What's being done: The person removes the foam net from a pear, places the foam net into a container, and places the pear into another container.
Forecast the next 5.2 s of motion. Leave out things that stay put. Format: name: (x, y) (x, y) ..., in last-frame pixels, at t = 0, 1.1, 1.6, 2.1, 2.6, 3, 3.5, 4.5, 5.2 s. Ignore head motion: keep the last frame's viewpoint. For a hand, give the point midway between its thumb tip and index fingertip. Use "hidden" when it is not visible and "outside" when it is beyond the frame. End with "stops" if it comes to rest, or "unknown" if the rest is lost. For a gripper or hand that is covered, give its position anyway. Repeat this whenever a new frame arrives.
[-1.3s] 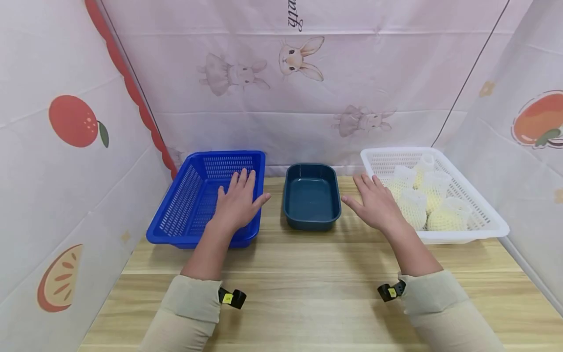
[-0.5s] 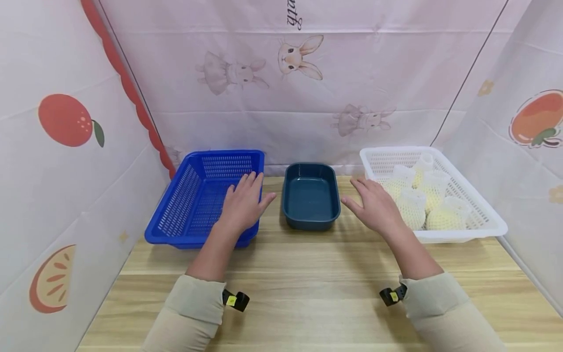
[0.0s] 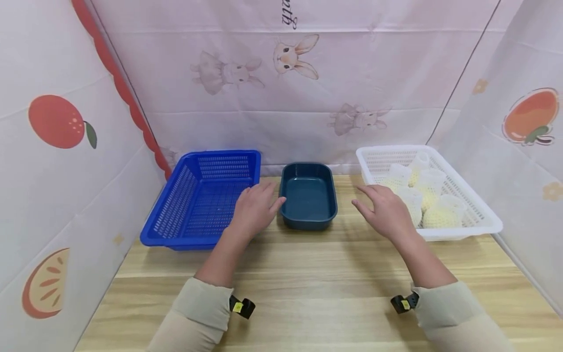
yellow pear: (413, 214) (413, 214) (413, 214) (402, 212) (402, 212) (402, 205) (393, 197) (334, 236) (324, 240)
white foam net: (411, 206) (411, 206) (411, 206) (403, 207) (402, 207) (402, 200) (395, 191) (333, 229) (325, 233)
left hand: (277, 191) (301, 221) (297, 223) (297, 224) (298, 224) (301, 221) (307, 221) (330, 229) (321, 237)
right hand: (352, 195) (410, 193) (407, 195) (404, 194) (405, 195) (407, 185) (402, 175) (334, 214) (317, 222)

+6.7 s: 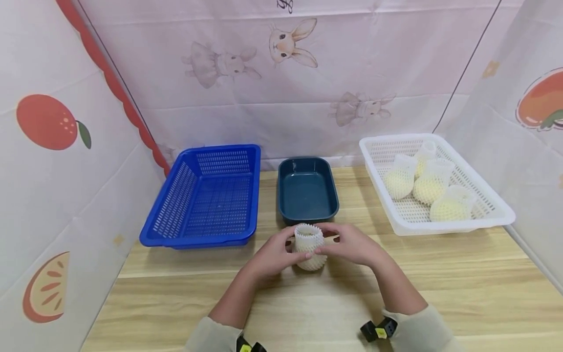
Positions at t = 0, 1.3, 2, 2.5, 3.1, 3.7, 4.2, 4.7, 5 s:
white foam net: (309, 246) (310, 246) (310, 245) (310, 244) (310, 240) (313, 230) (314, 225) (318, 217) (312, 208)
left hand: (306, 238) (305, 233) (306, 231) (308, 228) (309, 222) (314, 221) (320, 218) (327, 211) (318, 198)
right hand: (307, 238) (309, 235) (308, 234) (308, 233) (305, 232) (297, 233) (301, 229) (301, 226) (301, 224)

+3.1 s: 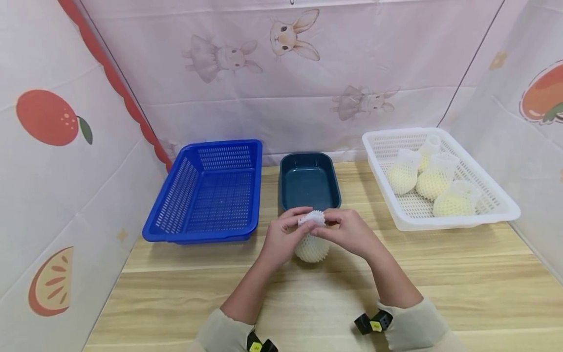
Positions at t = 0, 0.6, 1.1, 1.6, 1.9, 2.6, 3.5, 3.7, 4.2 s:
white foam net: (312, 237) (315, 226) (317, 221) (322, 214) (317, 205) (312, 195) (314, 192) (313, 195) (306, 200)
left hand: (311, 218) (316, 218) (322, 215) (329, 207) (320, 195) (293, 177) (288, 192) (296, 198) (305, 209)
right hand: (307, 228) (299, 229) (303, 225) (303, 222) (302, 220) (316, 201) (325, 190) (321, 191) (313, 203)

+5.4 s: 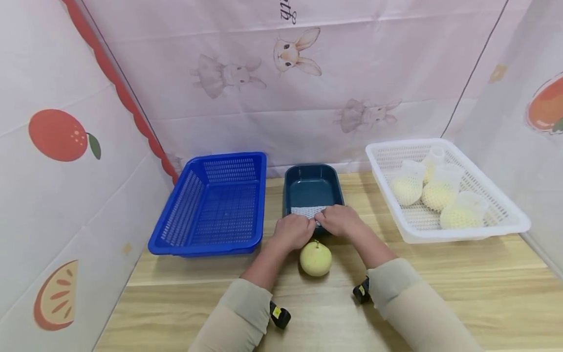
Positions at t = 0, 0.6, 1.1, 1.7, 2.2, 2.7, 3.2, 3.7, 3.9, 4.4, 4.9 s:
yellow pear: (315, 259) (315, 259) (317, 260) (315, 255) (309, 241) (304, 236) (302, 233) (299, 227) (295, 225) (270, 219) (230, 217)
white foam net: (307, 214) (308, 215) (307, 216) (306, 216) (319, 212) stops
left hand: (306, 223) (307, 222) (319, 243) (314, 237) (305, 224) (297, 217) (295, 211) (299, 217) (293, 214) (272, 209) (232, 209)
right hand: (316, 220) (316, 219) (317, 220) (316, 212) (305, 210) (296, 221) (294, 230) (294, 224) (292, 223) (272, 221) (250, 241)

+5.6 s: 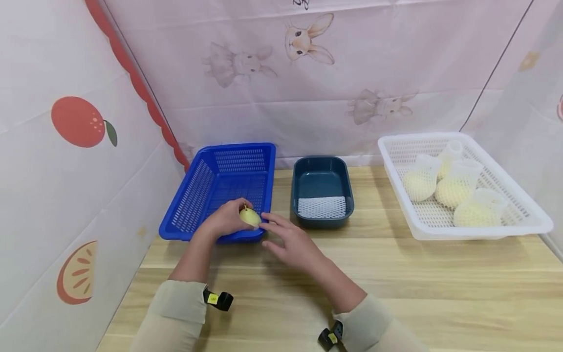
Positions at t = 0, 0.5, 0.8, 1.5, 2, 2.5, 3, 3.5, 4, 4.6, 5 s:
yellow pear: (475, 216) (475, 216) (475, 216) (475, 216) (475, 216) (475, 216) (475, 216) (475, 216) (472, 216) (464, 205) (421, 204)
white foam net: (479, 210) (479, 210) (479, 210) (479, 210) (479, 210) (479, 210) (479, 210) (479, 210) (474, 210) (467, 199) (424, 200)
left hand: (251, 219) (254, 218) (254, 217) (253, 212) (271, 198) (325, 217) (326, 221) (326, 221) (328, 220) (332, 215) (339, 223)
right hand: (257, 233) (256, 233) (256, 233) (264, 232) (298, 220) (351, 213) (404, 202) (485, 193) (481, 204) (477, 191) (433, 194)

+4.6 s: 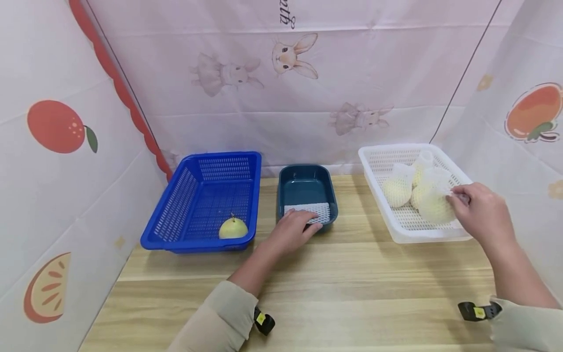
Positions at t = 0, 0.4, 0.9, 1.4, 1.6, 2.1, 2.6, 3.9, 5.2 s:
yellow pear: (435, 207) (399, 207) (336, 254) (318, 267) (318, 266) stops
white foam net: (438, 202) (401, 203) (337, 250) (317, 262) (318, 262) (319, 261) (319, 260) (320, 259) (321, 253)
left hand: (317, 221) (324, 228) (328, 243) (317, 254) (317, 255) (311, 250) stops
right hand: (447, 195) (409, 198) (338, 241) (313, 250) (313, 249) (322, 252) stops

